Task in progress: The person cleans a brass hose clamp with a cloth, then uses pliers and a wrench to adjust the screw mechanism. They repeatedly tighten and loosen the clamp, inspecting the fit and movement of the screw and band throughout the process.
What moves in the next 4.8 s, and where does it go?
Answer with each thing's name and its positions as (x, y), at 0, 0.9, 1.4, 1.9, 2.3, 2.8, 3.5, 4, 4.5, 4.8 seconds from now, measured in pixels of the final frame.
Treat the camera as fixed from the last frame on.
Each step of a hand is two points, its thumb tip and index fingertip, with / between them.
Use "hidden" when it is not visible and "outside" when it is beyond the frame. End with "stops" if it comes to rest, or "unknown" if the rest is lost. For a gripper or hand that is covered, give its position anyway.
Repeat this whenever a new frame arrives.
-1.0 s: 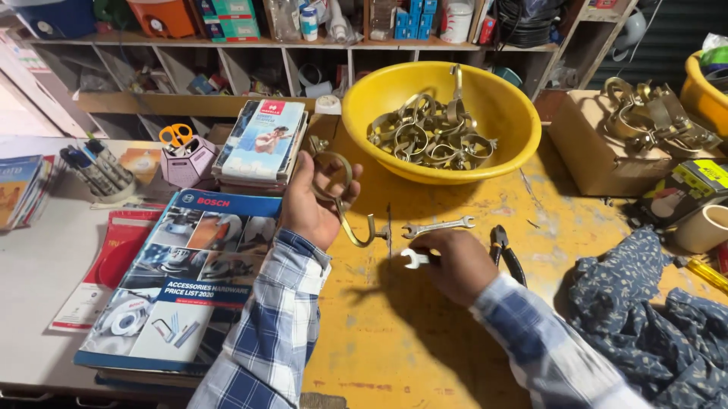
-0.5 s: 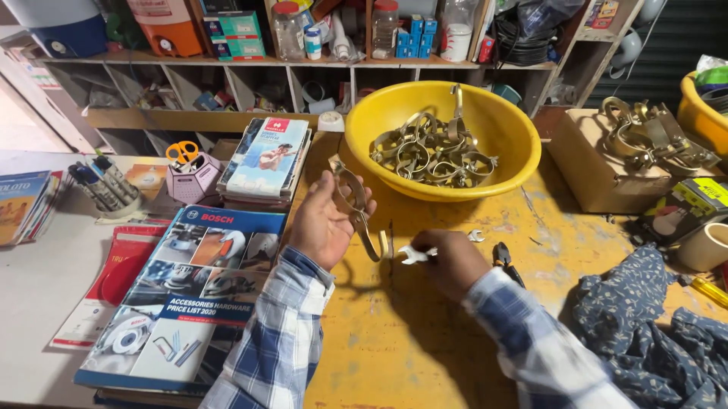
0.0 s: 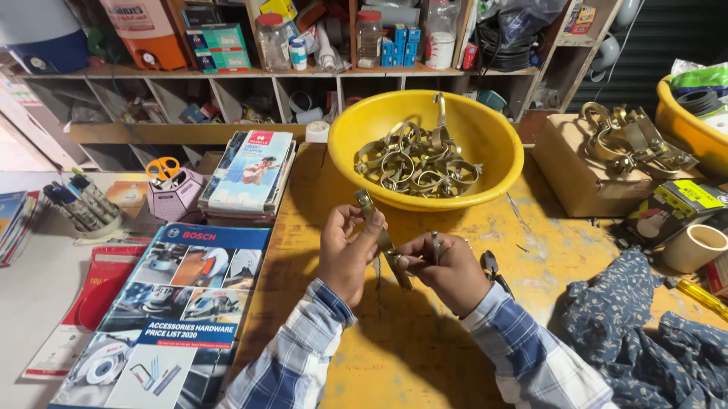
brass hose clamp with hook: (381, 236) (382, 229) (394, 218) (396, 224) (388, 222) (400, 229) stops
small silver open-end wrench: (436, 249) (419, 250) (435, 247) (464, 234) (453, 300) (452, 235) (442, 248) (456, 240) (439, 256) (438, 257)
small metal nut: hidden hidden hidden (455, 305) (438, 277) (416, 238) (412, 245) hidden hidden hidden
left hand: (376, 217)/(365, 215) (391, 227)/(370, 216) (401, 235)/(362, 196) (388, 230)/(396, 222) (379, 229)/(388, 214) (385, 236)/(399, 219) (390, 240)/(402, 225) stops
right hand: (408, 269)/(400, 260) (397, 260)/(390, 247) (402, 247)/(400, 235) (433, 244)/(428, 229) (460, 305)/(448, 288) (415, 246)/(415, 238) (412, 251)/(413, 249) (415, 246)/(417, 253) (413, 249)/(415, 253) (409, 258)/(412, 260)

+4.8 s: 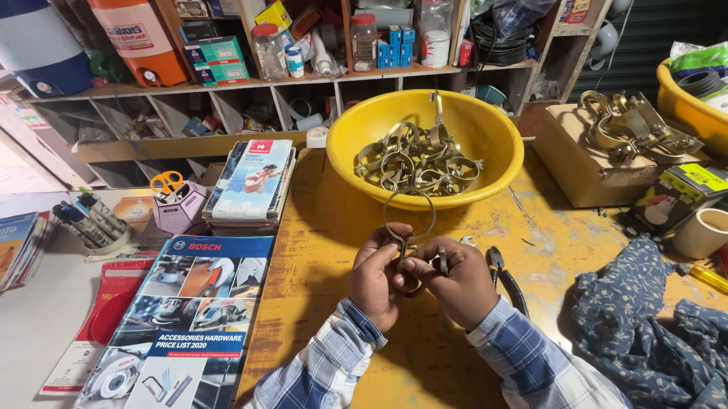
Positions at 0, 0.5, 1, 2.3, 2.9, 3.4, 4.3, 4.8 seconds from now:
small silver open-end wrench: (442, 260) (471, 244) (463, 249) (447, 255) (457, 253) (452, 253) (455, 252) (457, 245)
right hand: (412, 263)/(416, 264) (425, 252)/(427, 245) (426, 249)/(424, 250) (419, 253)/(421, 256) (423, 256)/(425, 257) (419, 256)/(422, 256) (422, 250)/(417, 258) (424, 250)/(419, 253)

